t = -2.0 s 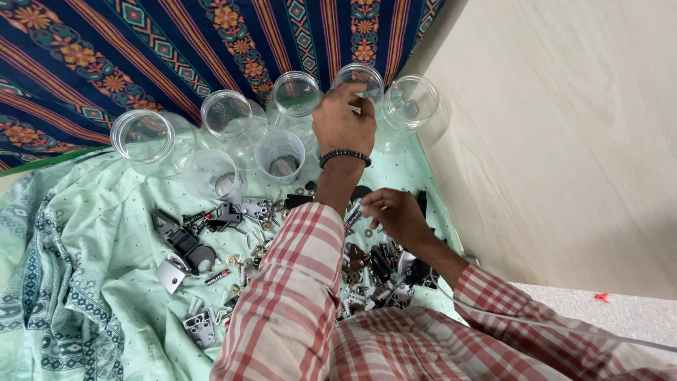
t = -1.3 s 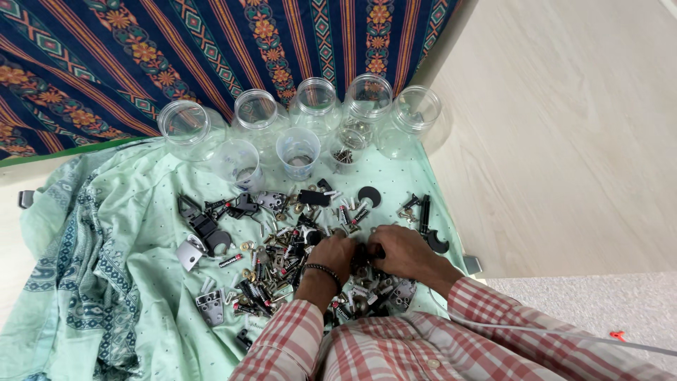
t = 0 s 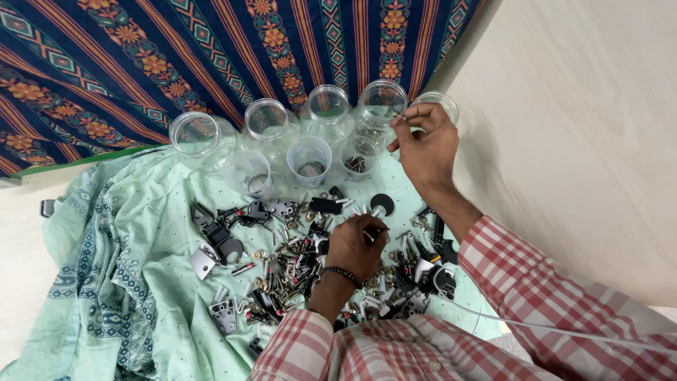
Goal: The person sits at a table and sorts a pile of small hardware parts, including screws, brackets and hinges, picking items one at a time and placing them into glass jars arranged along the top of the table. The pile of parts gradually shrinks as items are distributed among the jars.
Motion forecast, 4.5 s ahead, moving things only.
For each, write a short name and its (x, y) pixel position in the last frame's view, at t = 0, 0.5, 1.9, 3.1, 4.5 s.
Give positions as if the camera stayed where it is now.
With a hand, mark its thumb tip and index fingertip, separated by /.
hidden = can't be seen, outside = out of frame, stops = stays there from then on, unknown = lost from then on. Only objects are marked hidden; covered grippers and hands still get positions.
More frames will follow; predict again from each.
small silver screw: (385, 229) (391, 185) hidden hidden hidden
left hand: (385, 235)/(382, 230) (395, 188)/(388, 182) (364, 265)/(357, 256) (357, 268)/(356, 259) (376, 237)/(370, 231)
right hand: (398, 122)/(409, 117) (388, 109)/(399, 100) (388, 266)/(380, 248) (386, 276)/(386, 267) (373, 136)/(379, 129)

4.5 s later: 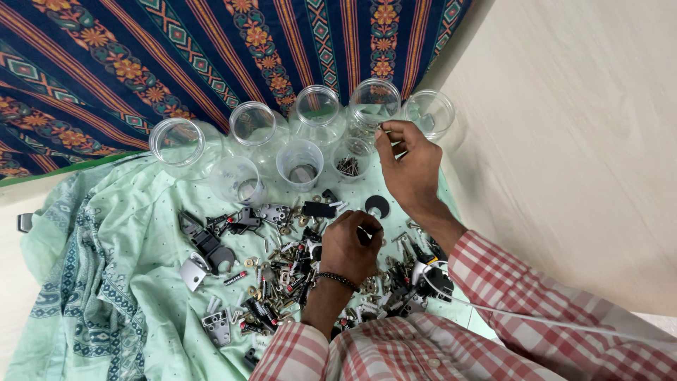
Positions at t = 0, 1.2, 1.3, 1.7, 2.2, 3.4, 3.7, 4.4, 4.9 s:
small silver screw: (367, 233) (372, 105) (373, 103) hidden hidden hidden hidden hidden hidden
small dark screw: hidden hidden hidden hidden hidden hidden hidden (377, 174) (378, 116)
left hand: (381, 235)/(375, 229) (373, 108)/(372, 101) (374, 110)/(373, 100) (382, 152)/(380, 143) (363, 286)/(357, 274) (353, 298)/(345, 291) (346, 297)/(342, 294) (374, 259)/(366, 250) (381, 219)/(376, 210)
right hand: (377, 135)/(382, 128) (387, 155)/(386, 145) (388, 161)/(386, 153) (392, 179)/(390, 171) (383, 269)/(379, 259) (384, 316)/(386, 306) (378, 312)/(385, 301) (377, 182)/(381, 179) (376, 123)/(384, 123)

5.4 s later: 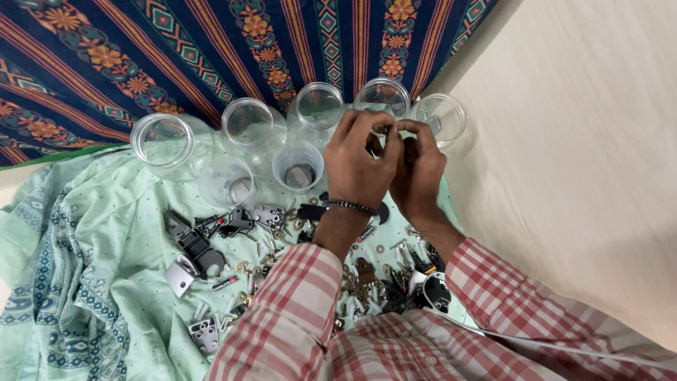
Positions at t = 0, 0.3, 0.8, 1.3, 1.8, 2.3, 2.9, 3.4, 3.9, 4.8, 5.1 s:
small metal screw: (387, 126) (387, 97) hidden hidden hidden hidden hidden hidden hidden hidden hidden
small brass screw: hidden hidden hidden hidden hidden hidden hidden hidden (351, 244) (404, 127) (401, 120)
left hand: (395, 130)/(390, 120) (393, 103)/(393, 90) (381, 166)/(378, 152) (316, 274)/(314, 270) (319, 312)/(318, 293) (316, 302)/(318, 296) (323, 278)/(319, 265) (325, 274)/(321, 264) (331, 269)/(327, 257) (396, 128)/(390, 117) (392, 111)/(390, 88)
right hand: (388, 138)/(399, 128) (397, 147)/(395, 145) (384, 168)/(383, 160) (348, 264)/(342, 255) (348, 292)/(333, 271) (346, 282)/(335, 269) (352, 284)/(344, 261) (356, 275)/(351, 261) (353, 249)/(355, 244) (405, 131)/(409, 128) (401, 126)/(406, 121)

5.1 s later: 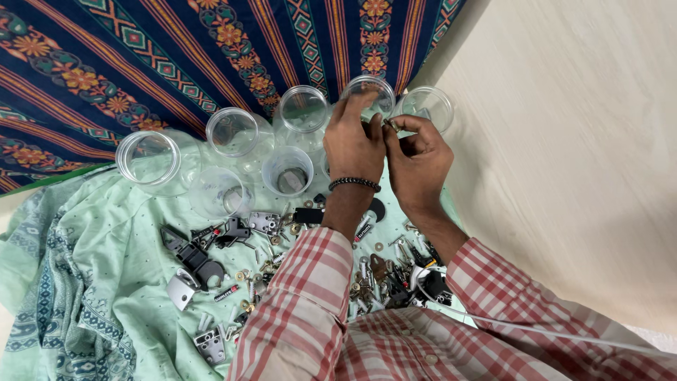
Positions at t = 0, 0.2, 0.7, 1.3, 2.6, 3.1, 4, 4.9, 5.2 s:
small brass screw: (387, 123) (380, 121) (362, 110) hidden hidden hidden hidden hidden hidden
left hand: (377, 115)/(373, 93) (369, 133)/(370, 113) (356, 218)/(359, 206) (324, 286)/(326, 269) (336, 300)/(329, 283) (329, 278)/(330, 280) (347, 286)/(339, 281) (291, 190)/(282, 182) (289, 178)/(280, 169)
right hand: (388, 129)/(392, 124) (382, 127)/(386, 117) (358, 115)/(360, 104) (354, 131)/(356, 121) (372, 291)/(358, 273) (372, 297)/(362, 283) (371, 289)/(363, 274) (329, 284)/(335, 282) (331, 271)/(335, 274)

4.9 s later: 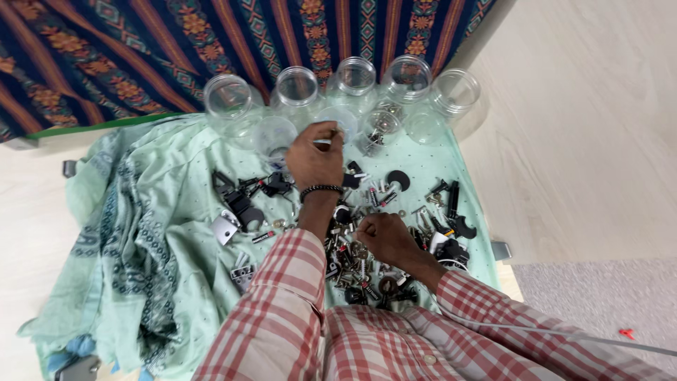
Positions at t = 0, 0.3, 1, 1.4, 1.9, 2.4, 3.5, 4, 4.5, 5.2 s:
thin metal nail: (357, 232) (360, 222) (347, 127) hidden hidden hidden hidden hidden hidden hidden
small dark metal screw: hidden hidden hidden hidden hidden hidden (391, 236) (374, 206) (361, 156) (343, 114)
thin silver nail: hidden hidden hidden hidden hidden hidden hidden (357, 235) (340, 148) hidden
left hand: (341, 134)/(335, 126) (339, 125)/(333, 116) (332, 140)/(329, 140) (331, 140)/(327, 141) (364, 236)/(359, 223) (361, 251)/(364, 245) (356, 245)/(358, 238) (358, 243)/(355, 236) (352, 149)/(348, 141) (334, 145)/(333, 128)
right hand: (358, 235)/(363, 235) (362, 223)/(364, 227) (348, 130)/(350, 127) (356, 149)/(355, 143) (387, 237)/(377, 229) (395, 259)/(383, 243) (395, 243)/(394, 237) (382, 208)/(379, 202) (368, 160)/(365, 154) (346, 116)/(348, 109)

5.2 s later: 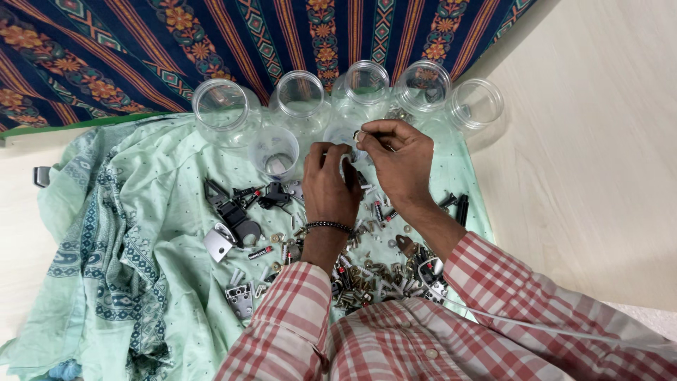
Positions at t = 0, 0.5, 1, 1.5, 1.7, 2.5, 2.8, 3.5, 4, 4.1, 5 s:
small dark metal screw: (358, 134) (348, 123) (342, 125) hidden hidden hidden hidden hidden hidden hidden hidden
left hand: (347, 167)/(346, 150) (346, 171)/(346, 153) (358, 210)/(359, 197) (351, 269)/(354, 258) (347, 270)/(350, 263) (375, 289)/(376, 267) (366, 276)/(371, 265) (369, 264)/(365, 255) (363, 265)/(366, 258) (362, 263)/(366, 254) (362, 279)/(357, 280)
right hand: (361, 137)/(362, 129) (352, 126)/(350, 118) (344, 130)/(343, 124) (373, 169)/(368, 161) (384, 205)/(379, 199) (407, 283)/(401, 267) (401, 288)/(394, 266) (400, 284)/(397, 269) (401, 266)/(398, 260) (401, 262)/(398, 258) (397, 262)/(391, 255)

